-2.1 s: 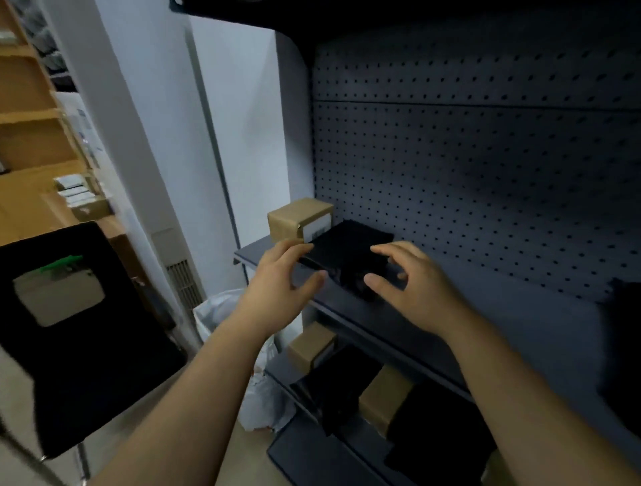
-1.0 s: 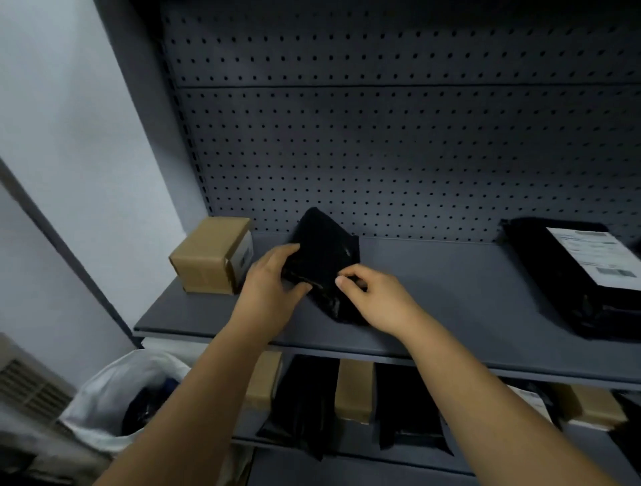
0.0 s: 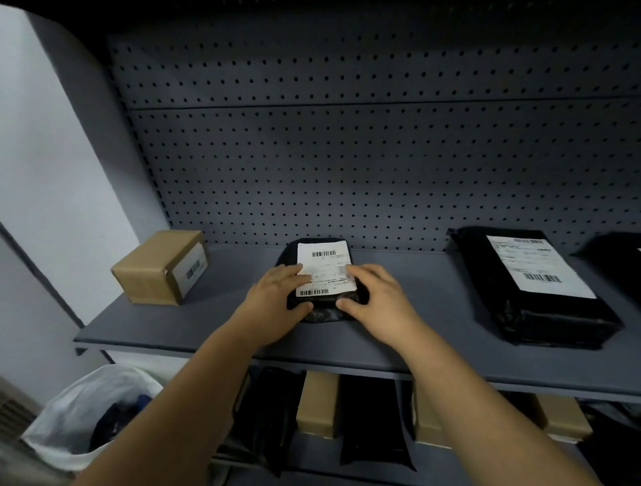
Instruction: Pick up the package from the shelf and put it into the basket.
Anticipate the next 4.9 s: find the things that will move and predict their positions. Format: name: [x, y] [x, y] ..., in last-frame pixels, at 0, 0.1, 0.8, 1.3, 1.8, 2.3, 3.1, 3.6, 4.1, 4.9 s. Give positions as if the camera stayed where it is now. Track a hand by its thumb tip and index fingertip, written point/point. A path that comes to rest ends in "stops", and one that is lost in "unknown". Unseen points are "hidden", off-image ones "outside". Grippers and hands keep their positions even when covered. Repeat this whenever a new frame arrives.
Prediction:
small black mailer bag with white label: [322, 278] [322, 277] [325, 280] [334, 279] [348, 243] [357, 229] [362, 259] [360, 282] stops
brown cardboard box with handwritten label: [161, 267] [161, 267] [161, 267] [161, 267] [161, 267] [161, 267] [161, 267] [161, 267] [161, 267] [190, 259]
left hand: [309, 302]/[308, 272] [314, 301]/[311, 272] [294, 283]/[293, 273] [311, 294]/[312, 283] [316, 296]/[310, 270] [318, 294]/[311, 264] [332, 297]/[328, 273] [332, 298]/[333, 282] [222, 279]/[218, 260] [155, 268]/[156, 243]
right hand: [338, 299]/[346, 267] [337, 307]/[338, 278] [370, 275]/[374, 267] [358, 289]/[369, 281] [368, 296]/[373, 275] [378, 295]/[390, 274] [388, 288]/[391, 272] [381, 294]/[388, 282] [295, 260]/[305, 243] [201, 252]/[207, 267]

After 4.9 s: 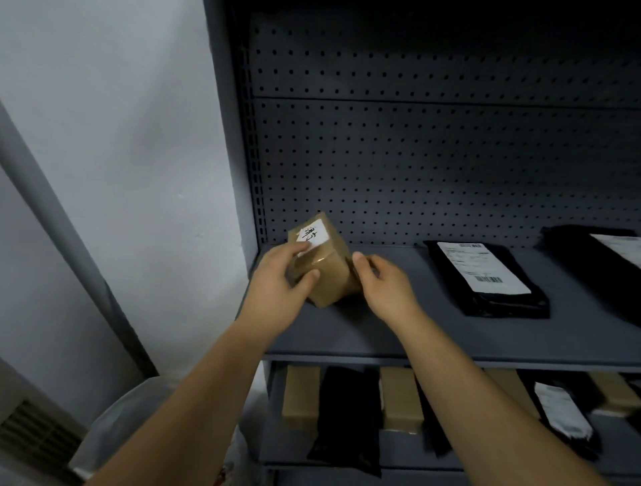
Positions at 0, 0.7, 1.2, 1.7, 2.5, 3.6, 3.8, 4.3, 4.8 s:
brown cardboard box with handwritten label: [324, 260] [370, 267] [371, 267] [362, 271] [370, 276] [409, 216] [443, 217] outside hidden
left hand: [314, 270]/[308, 242] [357, 269]/[352, 247] [358, 269]/[355, 248] [362, 259]/[350, 255] [357, 272]/[354, 267] [370, 272]/[352, 230] [377, 280]/[366, 231] outside unknown
right hand: [356, 252]/[351, 268] [399, 249]/[393, 253] [387, 281]/[388, 251] [383, 276]/[394, 243] [396, 270]/[389, 278] [431, 279]/[419, 248] [452, 290]/[445, 256] outside unknown

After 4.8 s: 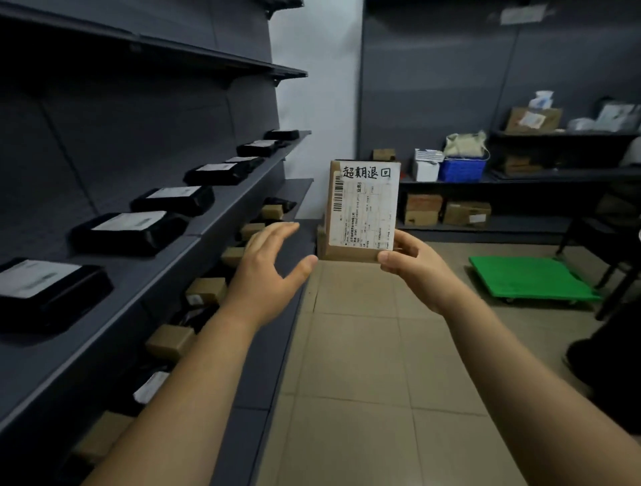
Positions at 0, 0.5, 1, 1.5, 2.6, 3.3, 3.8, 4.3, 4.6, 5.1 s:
brown cardboard box with handwritten label: [363, 210] [376, 179] [371, 147] [384, 134] [371, 136] [359, 149] [376, 156] [380, 163] [380, 162] [372, 143]
left hand: [312, 256]/[300, 221] [346, 209]/[339, 190] [351, 164]/[348, 153] [366, 147]/[364, 138] [358, 142]/[357, 138] [350, 153]/[348, 151] [360, 159]/[359, 159] [365, 163]/[363, 163] [364, 164]/[362, 163] [348, 147]/[346, 144]
right hand: [377, 257]/[370, 230] [385, 209]/[381, 198] [376, 168]/[378, 164] [387, 148]/[388, 147] [373, 145]/[374, 147] [362, 156]/[361, 159] [378, 161]/[378, 163] [384, 166]/[384, 172] [383, 166]/[386, 171] [357, 146]/[358, 145]

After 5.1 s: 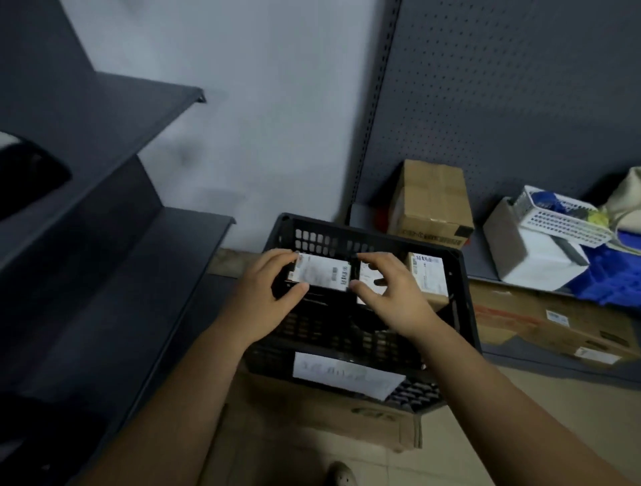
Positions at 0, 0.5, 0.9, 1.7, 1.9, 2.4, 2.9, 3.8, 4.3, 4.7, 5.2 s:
left hand: [305, 282]/[298, 252] outside unknown
right hand: [351, 281]/[355, 256] outside unknown

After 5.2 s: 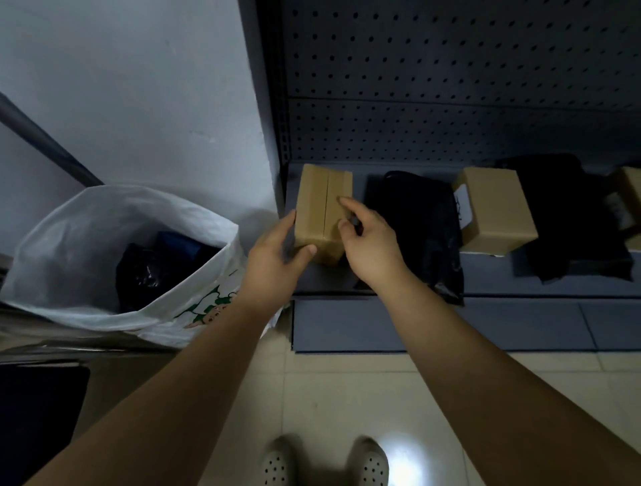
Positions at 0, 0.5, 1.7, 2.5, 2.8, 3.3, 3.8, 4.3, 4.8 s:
slim brown cardboard box with handwritten label: [324, 211] [331, 213] [322, 215] [335, 192] [351, 226] [448, 350] hidden hidden hidden
left hand: [317, 246]/[300, 212] [314, 241]/[314, 216] [296, 226]/[295, 218] [309, 232]/[313, 207] [311, 309]/[312, 261] unknown
right hand: [345, 219]/[340, 197] [349, 218]/[357, 199] [345, 229]/[345, 217] [367, 230]/[367, 217] [379, 308]/[391, 249] outside/[435, 417] unknown

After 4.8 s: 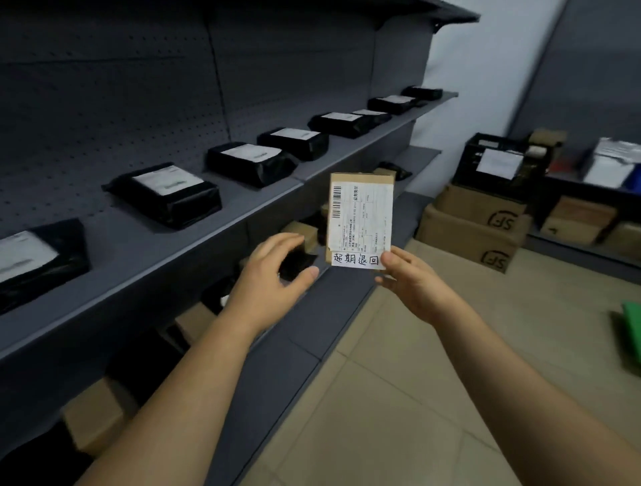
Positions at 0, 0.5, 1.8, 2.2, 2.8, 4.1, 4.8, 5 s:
slim brown cardboard box with handwritten label: [361, 220] [515, 159] [555, 117] [549, 116] [529, 120] [480, 156] [473, 170] [471, 172]
left hand: [315, 268]/[306, 237] [455, 182]/[456, 162] [522, 123]/[522, 117] [526, 119]/[524, 114] [514, 119]/[514, 116] [480, 138]/[476, 139] [474, 139]/[471, 139] [474, 139]/[471, 139]
right hand: [378, 258]/[363, 250] [517, 185]/[510, 188] [555, 126]/[551, 131] [553, 122]/[546, 128] [532, 123]/[527, 131] [484, 157]/[481, 160] [475, 172]/[474, 174] [472, 172]/[471, 177]

